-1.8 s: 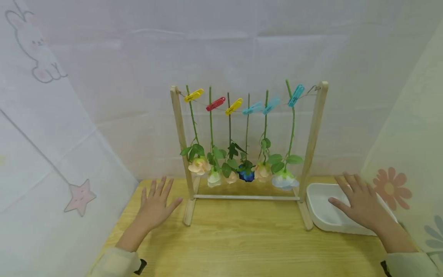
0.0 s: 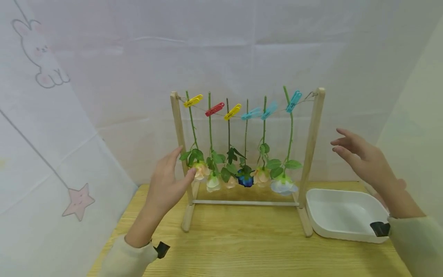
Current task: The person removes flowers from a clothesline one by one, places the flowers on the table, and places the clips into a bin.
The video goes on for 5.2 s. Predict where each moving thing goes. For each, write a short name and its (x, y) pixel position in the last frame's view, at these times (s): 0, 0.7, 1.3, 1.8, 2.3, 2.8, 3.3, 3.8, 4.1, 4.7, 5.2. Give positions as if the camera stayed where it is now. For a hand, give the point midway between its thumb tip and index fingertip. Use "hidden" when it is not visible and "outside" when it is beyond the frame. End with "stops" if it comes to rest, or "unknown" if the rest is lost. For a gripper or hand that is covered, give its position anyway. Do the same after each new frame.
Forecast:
left hand: (183, 157) (210, 150) (227, 144) (245, 136) (267, 133) (280, 131) (282, 127) (289, 127) (291, 128) (290, 128) (289, 131)
right hand: (329, 140) (333, 121) (327, 104) (320, 93) (306, 90) (294, 93) (291, 96) (292, 97) (292, 97) (291, 96) (296, 89)

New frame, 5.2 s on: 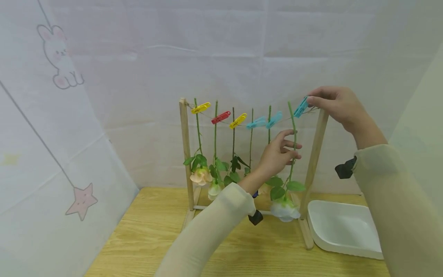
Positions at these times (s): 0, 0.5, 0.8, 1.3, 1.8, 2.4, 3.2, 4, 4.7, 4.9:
pale blue-white rose: (289, 180) (291, 187) (283, 194) (260, 204) (246, 209) (233, 217) (223, 208) (210, 217) (208, 227) (209, 226)
teal clothespin: (301, 108) (309, 95) (314, 100) (316, 117) (316, 141) (323, 155) (333, 175) (340, 192) (342, 203) (343, 204)
left hand: (292, 140) (296, 147) (291, 154) (274, 165) (261, 175) (257, 183) (251, 192) (252, 207) (251, 222) (251, 224)
right hand: (300, 101) (311, 90) (316, 96) (318, 116) (317, 141) (324, 157) (335, 175) (342, 192) (345, 204) (345, 204)

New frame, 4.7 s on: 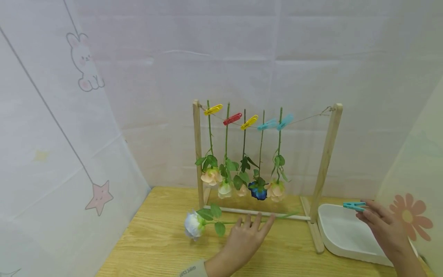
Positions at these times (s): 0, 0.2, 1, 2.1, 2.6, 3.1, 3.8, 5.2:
pale blue-white rose: (220, 222) (221, 222) (229, 224) (233, 229) (228, 227) stops
teal clothespin: (354, 206) (355, 208) (352, 211) (352, 214) (336, 231) stops
left hand: (261, 222) (261, 225) (261, 231) (261, 232) (261, 229) (261, 220) (261, 193) (270, 150)
right hand: (357, 207) (357, 208) (354, 213) (353, 214) (352, 214) (348, 207) (336, 187) (310, 136)

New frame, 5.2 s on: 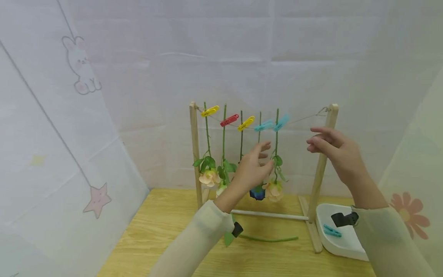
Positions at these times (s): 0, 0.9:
left hand: (267, 150) (270, 139)
right hand: (306, 136) (286, 116)

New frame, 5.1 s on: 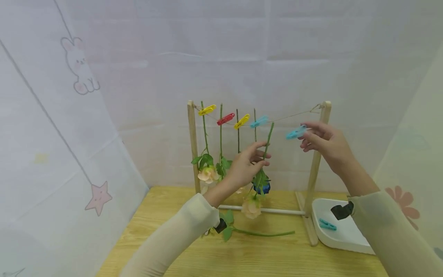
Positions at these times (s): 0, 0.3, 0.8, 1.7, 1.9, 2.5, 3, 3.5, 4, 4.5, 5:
peach rose: (261, 176) (256, 183) (243, 189) (230, 196) (223, 207) (215, 222) (218, 224) (224, 227) (222, 231) stops
light blue clothespin: (296, 133) (299, 140) (309, 149) (334, 172) (338, 177) (344, 187) (347, 192) (347, 197) (348, 202) (347, 204) (345, 205)
left hand: (261, 152) (259, 157) (253, 164) (247, 182) (245, 190) (253, 222) (255, 231) (259, 236) (262, 240) stops
right hand: (296, 131) (299, 137) (311, 148) (337, 171) (341, 178) (348, 188) (352, 195) (350, 200) (351, 204) stops

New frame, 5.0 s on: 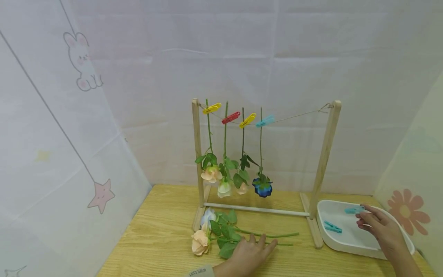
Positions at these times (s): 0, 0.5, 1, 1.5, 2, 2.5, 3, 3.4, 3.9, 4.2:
light blue clothespin: (355, 210) (340, 222) stops
left hand: (266, 245) (264, 244) (261, 238) (256, 224) (252, 196) (251, 183) (250, 170) (251, 157) (251, 145) (251, 142)
right hand: (357, 210) (356, 210) (353, 205) (341, 192) (329, 179) (323, 166) (312, 154) (305, 142) (293, 132) (286, 125)

